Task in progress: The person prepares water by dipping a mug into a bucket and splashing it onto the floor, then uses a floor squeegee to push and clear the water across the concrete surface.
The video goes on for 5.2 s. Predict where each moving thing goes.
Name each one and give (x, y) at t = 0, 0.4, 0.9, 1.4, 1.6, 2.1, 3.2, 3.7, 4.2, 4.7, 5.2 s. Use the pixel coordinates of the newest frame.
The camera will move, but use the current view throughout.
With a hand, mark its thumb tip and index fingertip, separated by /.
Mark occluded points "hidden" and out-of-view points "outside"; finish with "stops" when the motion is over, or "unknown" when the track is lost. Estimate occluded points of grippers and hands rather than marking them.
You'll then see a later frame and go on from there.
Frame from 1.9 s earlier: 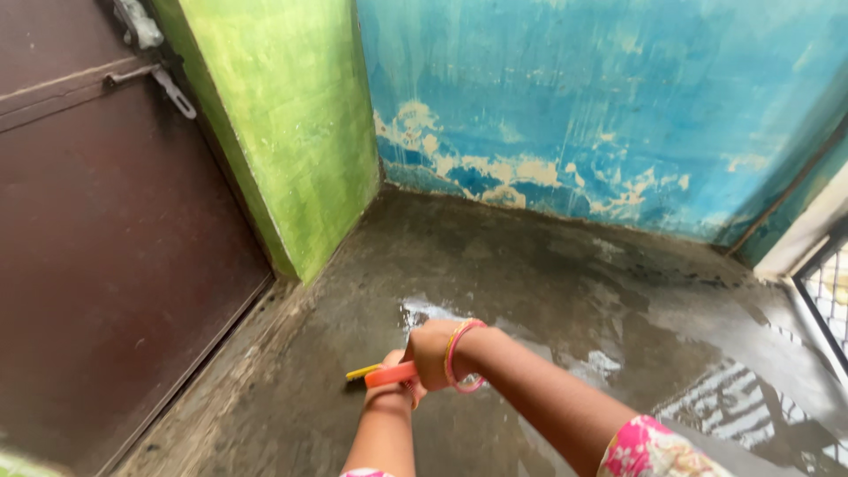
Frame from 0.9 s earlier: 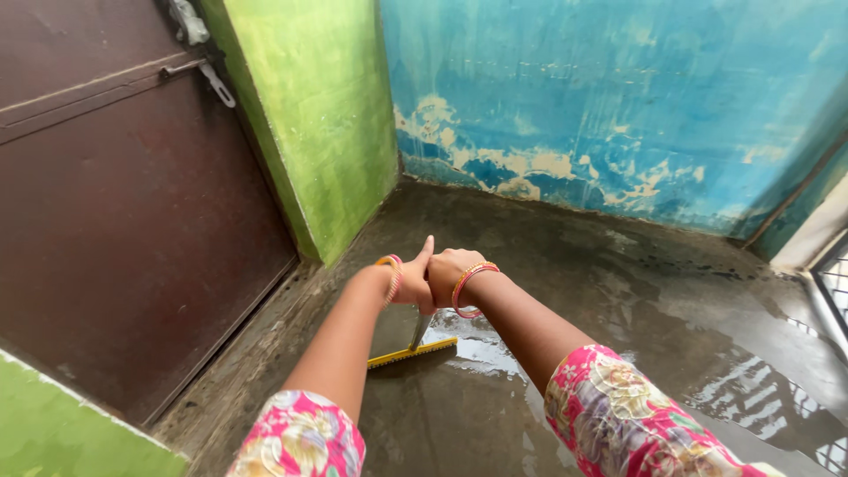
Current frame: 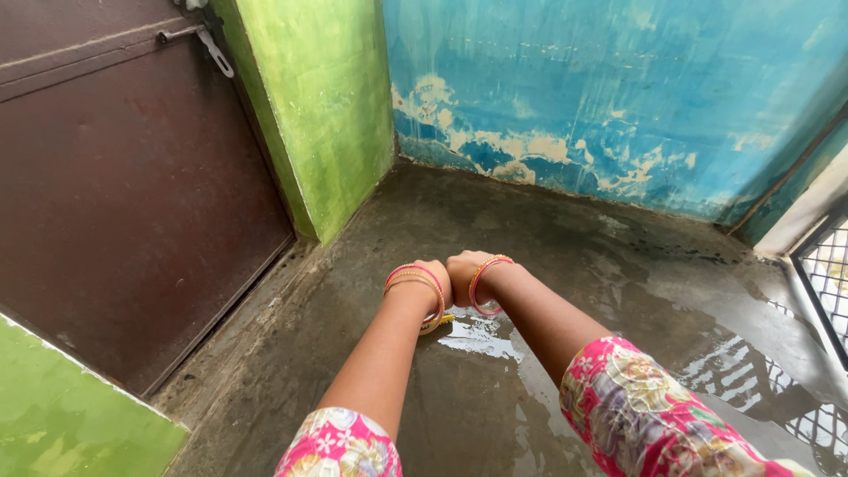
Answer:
floor squeegee with yellow head and orange grip: (431, 307) (427, 313) (426, 332) (436, 357) (432, 363) (432, 362) (428, 365) (431, 363) (433, 367) (426, 390) (433, 436)
left hand: (439, 301)/(436, 290) (433, 333)/(434, 324) (432, 340)/(435, 333) (437, 318)/(438, 313) (432, 322)/(437, 317) (423, 321)/(427, 320) (404, 329)/(400, 332) (405, 330)/(408, 331) (424, 338)/(431, 334) (433, 362)/(437, 350) (426, 363)/(435, 352)
right hand: (459, 298)/(461, 292) (462, 318)/(465, 314) (459, 333)/(456, 327) (440, 322)/(428, 316) (440, 322)/(435, 323) (441, 329)/(437, 321) (426, 334)/(428, 331) (432, 333)/(430, 331) (444, 329)/(437, 334) (453, 379)/(446, 383) (432, 375)/(426, 379)

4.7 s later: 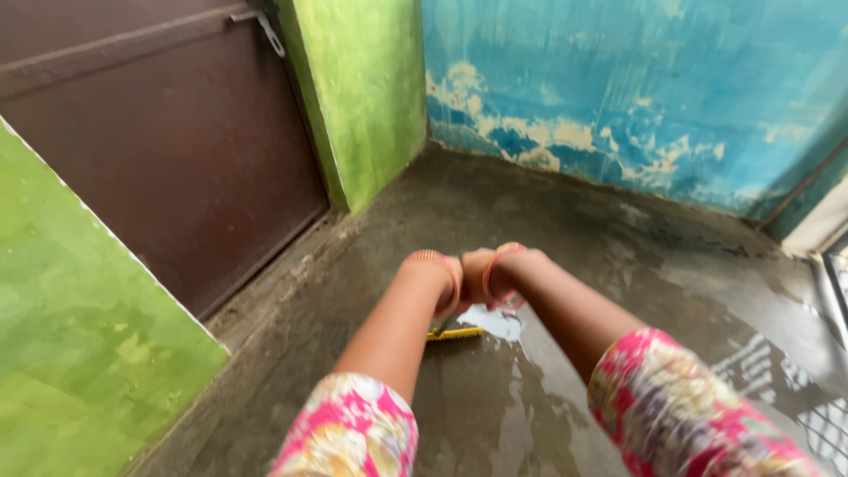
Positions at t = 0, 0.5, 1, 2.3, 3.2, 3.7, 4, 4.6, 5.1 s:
floor squeegee with yellow head and orange grip: (447, 317) (451, 348) (454, 317) (447, 276) (442, 249) (442, 274) (446, 299) (440, 304) (441, 305)
left hand: (454, 293)/(458, 285) (449, 289)/(456, 284) (449, 269)/(462, 264) (447, 291)/(447, 278) (440, 262)/(440, 255) (434, 286)/(435, 277) (440, 293)/(438, 284) (445, 284)/(430, 262) (452, 275)/(437, 255)
right hand: (470, 308)/(464, 313) (453, 294)/(447, 301) (467, 252)/(466, 257) (468, 280)/(470, 276) (465, 257)/(466, 254) (465, 279)/(465, 276) (457, 286)/(460, 282) (450, 283)/(452, 273) (453, 268)/(452, 258)

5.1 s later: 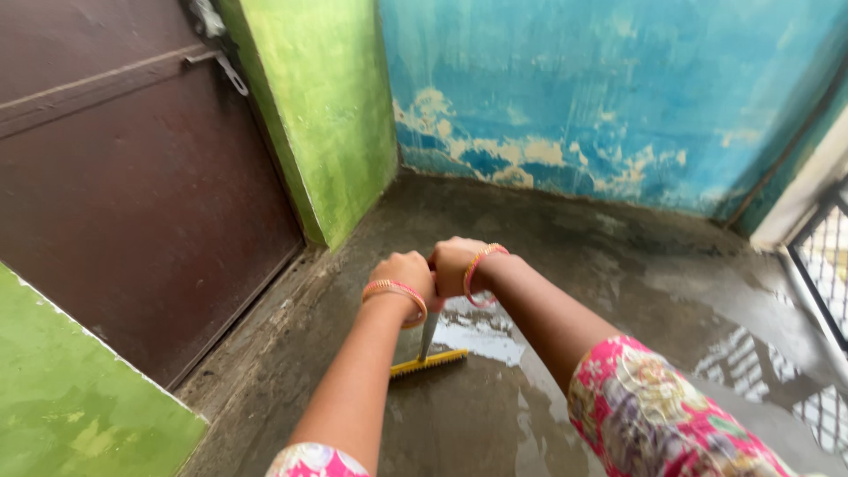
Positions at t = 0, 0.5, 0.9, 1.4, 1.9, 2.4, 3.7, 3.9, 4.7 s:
floor squeegee with yellow head and orange grip: (429, 331) (428, 327) (428, 329) (427, 333) (432, 341) (454, 351) (451, 356) (447, 358) (455, 367)
left hand: (438, 299)/(421, 279) (438, 304)/(429, 288) (439, 308)/(433, 291) (438, 316)/(427, 297) (445, 331)/(432, 320) (456, 327)/(446, 317) (452, 331)/(441, 314) (456, 330)/(456, 311) (459, 339)/(449, 323)
right hand: (438, 292)/(436, 281) (443, 297)/(445, 291) (451, 299)/(458, 299) (454, 304)/(457, 305) (454, 322)/(463, 322) (473, 318)/(474, 321) (458, 319)/(461, 305) (460, 316)/(463, 309) (467, 325)/(469, 324)

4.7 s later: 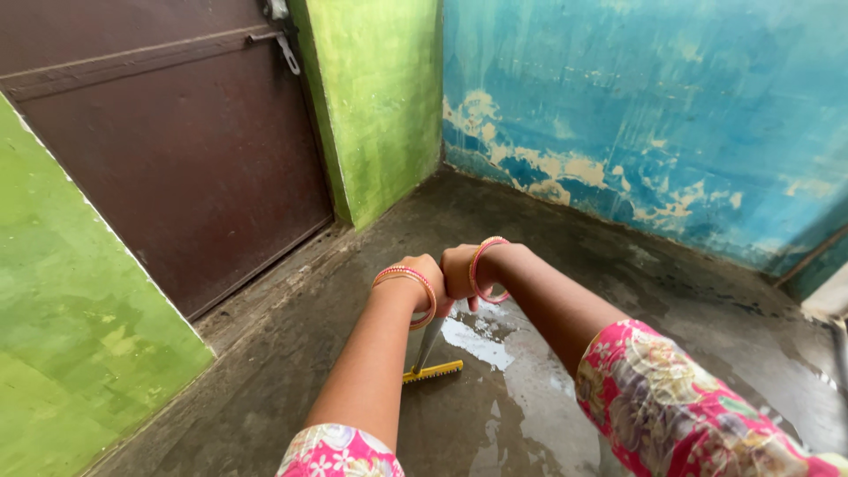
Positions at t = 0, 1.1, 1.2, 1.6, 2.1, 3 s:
floor squeegee with yellow head and orange grip: (429, 341) (436, 344) (433, 345) (432, 347) (427, 349) (425, 357)
right hand: (448, 305)/(453, 306) (443, 321)/(457, 313) (442, 321)/(456, 313) (450, 318)/(465, 316) (460, 315)/(473, 320) (449, 305)/(457, 295)

